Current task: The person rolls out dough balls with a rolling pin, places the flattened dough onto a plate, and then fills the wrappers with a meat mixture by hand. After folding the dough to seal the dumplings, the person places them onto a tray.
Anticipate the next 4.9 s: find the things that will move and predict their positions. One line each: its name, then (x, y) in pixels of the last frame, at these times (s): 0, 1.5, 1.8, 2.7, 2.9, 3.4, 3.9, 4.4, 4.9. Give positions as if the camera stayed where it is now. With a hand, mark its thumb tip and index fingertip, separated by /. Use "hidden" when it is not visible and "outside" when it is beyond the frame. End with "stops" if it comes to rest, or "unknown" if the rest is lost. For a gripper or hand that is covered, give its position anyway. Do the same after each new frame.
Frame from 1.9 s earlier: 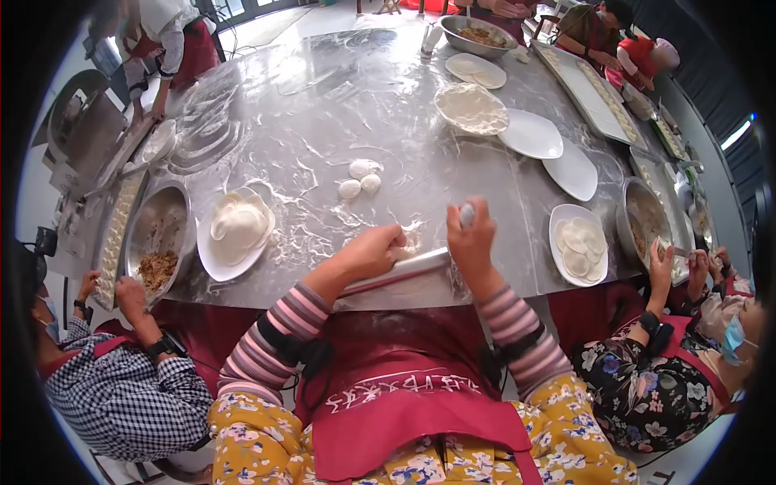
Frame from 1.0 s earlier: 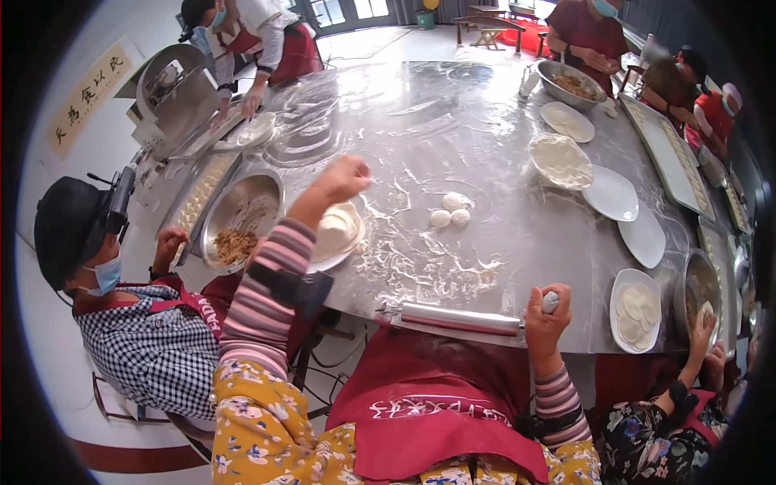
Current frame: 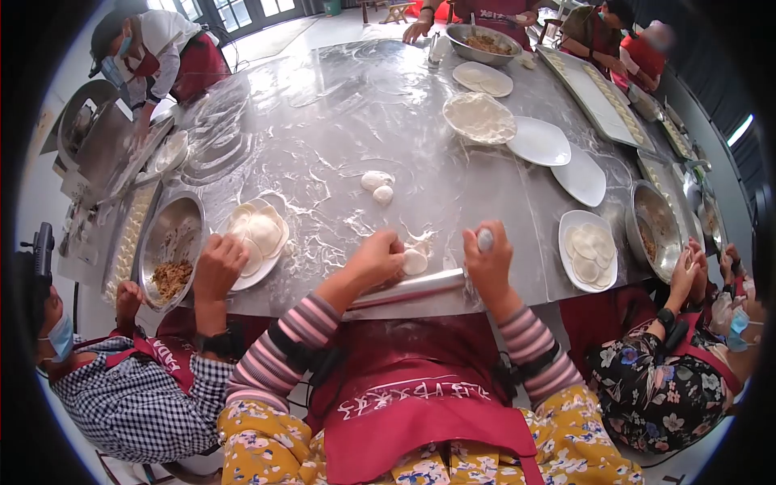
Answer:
piece of dough: (413, 261) (421, 268) (426, 257) (425, 276) (429, 261) (418, 258) (372, 267) (258, 230) (258, 230)
left hand: (402, 257)/(397, 256) (412, 258)/(408, 257) (421, 256)/(414, 254) (415, 267)/(412, 265) (424, 256)/(420, 255) (410, 256)/(408, 253) (371, 262)/(372, 253) (290, 172)/(289, 169) (393, 185)/(381, 178)
right hand: (462, 229)/(475, 231) (467, 236)/(481, 236) (456, 209)/(468, 210) (472, 249)/(486, 250) (457, 214)/(471, 215) (454, 206)/(467, 207) (475, 248)/(486, 253) stops

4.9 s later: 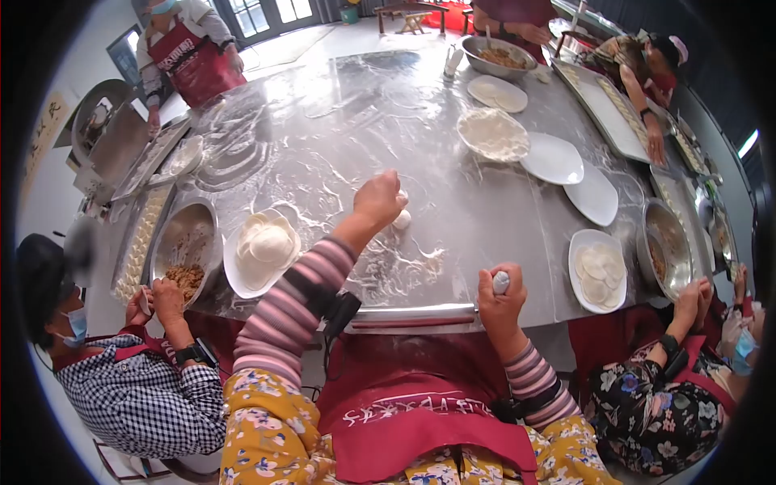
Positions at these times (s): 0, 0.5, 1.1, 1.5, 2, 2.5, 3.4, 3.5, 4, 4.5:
metal rolling pin with handle: (413, 316) (418, 293) (418, 305) (417, 291) (417, 293) (420, 295) (417, 313) (419, 297) (415, 302) (408, 318)
piece of dough: (400, 199) (430, 268) (427, 285) (431, 272) (433, 275) (434, 277) (433, 287) (436, 277) (426, 282) (392, 285)
left hand: (405, 201)/(393, 194) (426, 274)/(424, 267) (425, 276)/(424, 273) (427, 270)/(424, 268) (428, 272)/(424, 269) (427, 275)/(424, 274) (425, 282)/(421, 280) (430, 275)/(425, 275) (415, 282)/(418, 277) (387, 284)/(386, 268)
right hand: (481, 271)/(494, 274) (466, 230)/(479, 230) (476, 253)/(488, 255) (462, 226)/(477, 227) (463, 228)/(477, 229) (471, 236)/(484, 239) (479, 264)/(492, 266) (467, 235)/(481, 235) (471, 241)/(485, 243) (480, 273)/(492, 277)

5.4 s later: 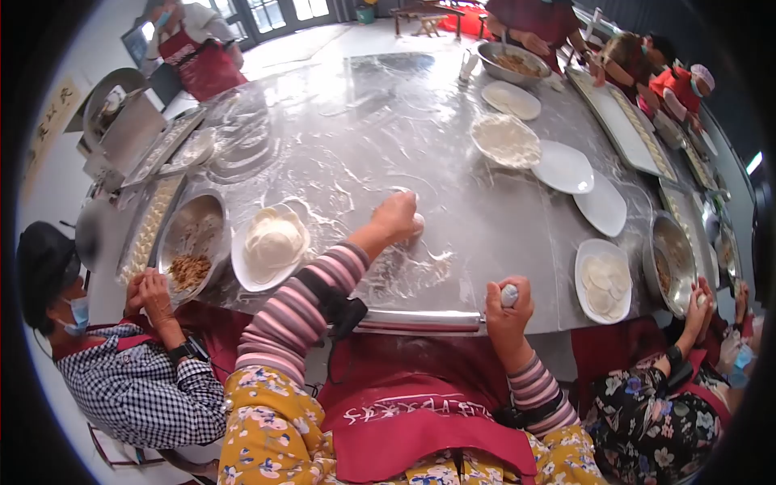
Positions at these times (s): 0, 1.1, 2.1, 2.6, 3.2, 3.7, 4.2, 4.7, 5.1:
metal rolling pin with handle: (420, 321) (425, 305) (423, 304) (424, 301) (422, 313) (424, 299) (414, 320) (415, 319) (413, 329)
piece of dough: (415, 224) (438, 281) (441, 280) (445, 281) (440, 289) (439, 275) (327, 256) (274, 226) (274, 226)
left hand: (419, 224)/(409, 215) (436, 279)/(433, 277) (435, 279)/(430, 275) (437, 275)/(433, 273) (436, 279)/(431, 277) (433, 280)/(431, 278) (323, 249)/(323, 240) (362, 269)/(362, 266) (440, 273)/(446, 272)
right hand: (489, 284)/(501, 286) (483, 252)/(497, 254) (482, 247)/(495, 248) (479, 243)/(492, 243) (485, 267)/(499, 269) (478, 241)/(490, 239) (490, 277)/(500, 284) (491, 287)/(501, 291) (480, 320)/(493, 323)

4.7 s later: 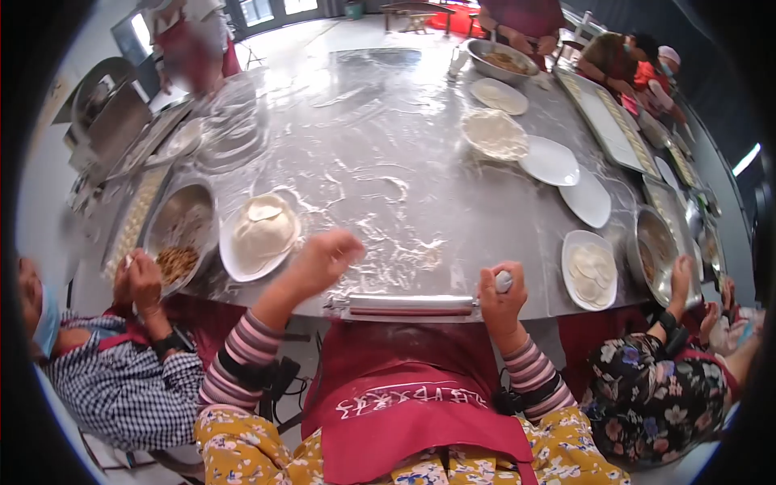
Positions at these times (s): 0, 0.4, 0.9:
left hand: (357, 254)/(357, 251) (432, 259)/(438, 258) (403, 270)/(401, 266)
right hand: (484, 271)/(495, 274) (476, 301)/(490, 304) (460, 256)/(475, 251)

